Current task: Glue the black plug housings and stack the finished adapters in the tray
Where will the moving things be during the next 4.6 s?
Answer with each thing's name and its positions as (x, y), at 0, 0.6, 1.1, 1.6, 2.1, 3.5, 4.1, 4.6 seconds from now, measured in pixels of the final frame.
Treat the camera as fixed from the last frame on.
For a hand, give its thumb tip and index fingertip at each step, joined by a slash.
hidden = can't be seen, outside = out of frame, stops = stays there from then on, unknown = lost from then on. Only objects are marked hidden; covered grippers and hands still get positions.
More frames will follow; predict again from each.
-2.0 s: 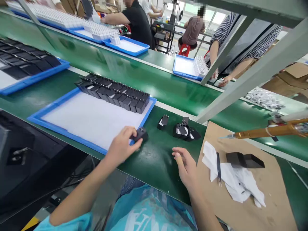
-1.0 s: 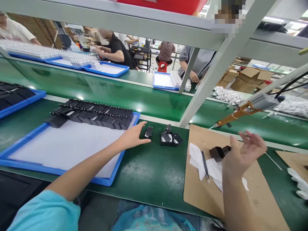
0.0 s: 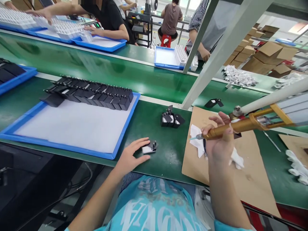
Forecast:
black plug adapter: (149, 149) (148, 150) (151, 152) (152, 151) (159, 150) (156, 145) (153, 146) (149, 147)
gold glue dispenser: (236, 127) (222, 134) (226, 139) (223, 137) (215, 136) (266, 130) (272, 131) (257, 130)
left hand: (149, 152)/(150, 142) (152, 155)/(152, 146) (157, 155)/(155, 144) (157, 154)/(156, 143) (163, 153)/(162, 141) (155, 146)/(160, 137) (153, 138)/(153, 136) (144, 134)/(152, 135)
right hand: (230, 127)/(218, 115) (207, 140)/(194, 117) (208, 144)/(195, 126) (212, 146)/(200, 123) (206, 145)/(191, 131) (229, 142)/(216, 128) (230, 143)/(218, 129) (225, 140)/(220, 127)

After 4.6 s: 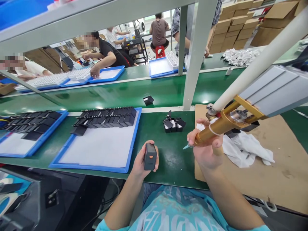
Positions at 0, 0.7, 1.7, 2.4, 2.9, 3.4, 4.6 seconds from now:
black plug adapter: (150, 157) (114, 132) stops
black plug adapter: (148, 101) (148, 101) (162, 160) (163, 161) (161, 159) (159, 158) (154, 161)
gold glue dispenser: (218, 127) (221, 114) (228, 108) (239, 77) (239, 77) (239, 77) (208, 134)
left hand: (145, 145)/(154, 144) (128, 105)/(126, 96) (164, 165)/(163, 147) (172, 161)/(169, 150) (169, 162)/(164, 151) (169, 163)/(170, 147) (171, 161)/(166, 153)
right hand: (216, 138)/(211, 125) (213, 138)/(211, 122) (210, 119)/(220, 112) (174, 158)/(171, 150) (175, 153)/(163, 148) unknown

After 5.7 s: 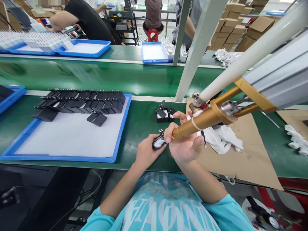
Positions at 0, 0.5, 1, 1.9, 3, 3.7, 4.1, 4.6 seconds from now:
black plug adapter: (159, 142) (154, 142) (154, 142) (153, 143) (155, 142) (149, 138) (144, 139) (107, 121)
gold glue dispenser: (207, 118) (230, 99) (237, 79) stops
left hand: (163, 145)/(159, 138) (157, 146)/(156, 136) (154, 146)/(157, 137) (158, 146)/(157, 133) (158, 141)/(161, 137) (148, 129)/(149, 128) (140, 129)/(145, 126) (114, 120)/(110, 117)
right hand: (201, 137)/(188, 118) (200, 115)/(216, 103) (155, 156)/(151, 144) (201, 122)/(194, 121) (195, 127)/(193, 126) (188, 125)/(189, 125) (185, 124)/(186, 132) (183, 125)/(180, 121)

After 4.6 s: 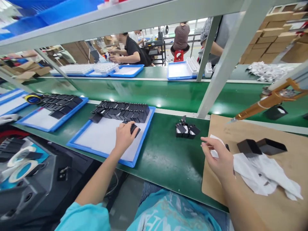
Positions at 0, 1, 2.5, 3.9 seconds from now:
black plug adapter: (134, 129) (191, 162) (148, 143) (123, 144)
small white wiping cloth: (251, 176) (246, 170) (151, 205) (144, 189)
left hand: (139, 129)/(137, 125) (189, 150)/(195, 152) (141, 138)/(144, 137) (119, 140)/(123, 137)
right hand: (204, 145)/(202, 140) (245, 175)/(248, 176) (156, 204)/(151, 206) (154, 187)/(145, 195)

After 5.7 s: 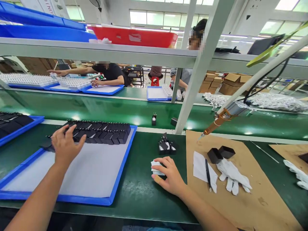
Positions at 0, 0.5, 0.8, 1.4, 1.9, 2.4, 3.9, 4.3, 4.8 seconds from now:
black plug adapter: (154, 120) (154, 120) (150, 117) (139, 154) (141, 188) (141, 187) (156, 178) (156, 179) (158, 183)
black plug adapter: (174, 122) (174, 122) (174, 122) (155, 123) (147, 138) (143, 140) stops
gold glue dispenser: (218, 121) (218, 121) (218, 121) (218, 121) (218, 121) (218, 121) (218, 121) (216, 119) (208, 143)
left hand: (88, 135)/(80, 125) (150, 123)/(146, 111) (151, 122)/(145, 111) (140, 169)/(139, 142) (145, 197)/(138, 168) (148, 196)/(137, 166) (149, 173)/(159, 179) (149, 172)/(159, 178) (161, 188)/(155, 179)

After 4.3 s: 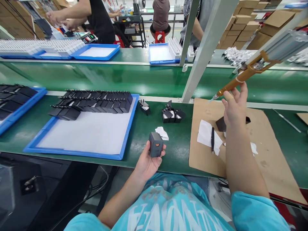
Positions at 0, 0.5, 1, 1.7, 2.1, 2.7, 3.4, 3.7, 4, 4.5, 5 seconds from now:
black plug adapter: (156, 144) (158, 148) (161, 147) (162, 146) (164, 148) (150, 146) (154, 146) stops
gold glue dispenser: (242, 78) (228, 106) (226, 123) (224, 126) (220, 128) (221, 124) (228, 121) (228, 119) (227, 118) (230, 119) (233, 121)
left hand: (151, 138)/(161, 143) (164, 150)/(158, 143) (167, 151)/(162, 143) (168, 150)/(162, 143) (170, 150)/(166, 142) (155, 151)/(151, 140) (154, 147)/(159, 134) (158, 147)/(159, 142) (157, 145)/(160, 141) (157, 148)/(160, 139) (154, 142)/(155, 136)
right hand: (224, 93)/(240, 79) (209, 113)/(210, 101) (207, 133)/(196, 119) (213, 136)/(195, 118) (207, 139)/(189, 129) (224, 135)/(201, 115) (222, 131)/(205, 114) (221, 131)/(205, 115) (221, 130)/(206, 115) (222, 129)/(207, 115) (223, 130)/(210, 120)

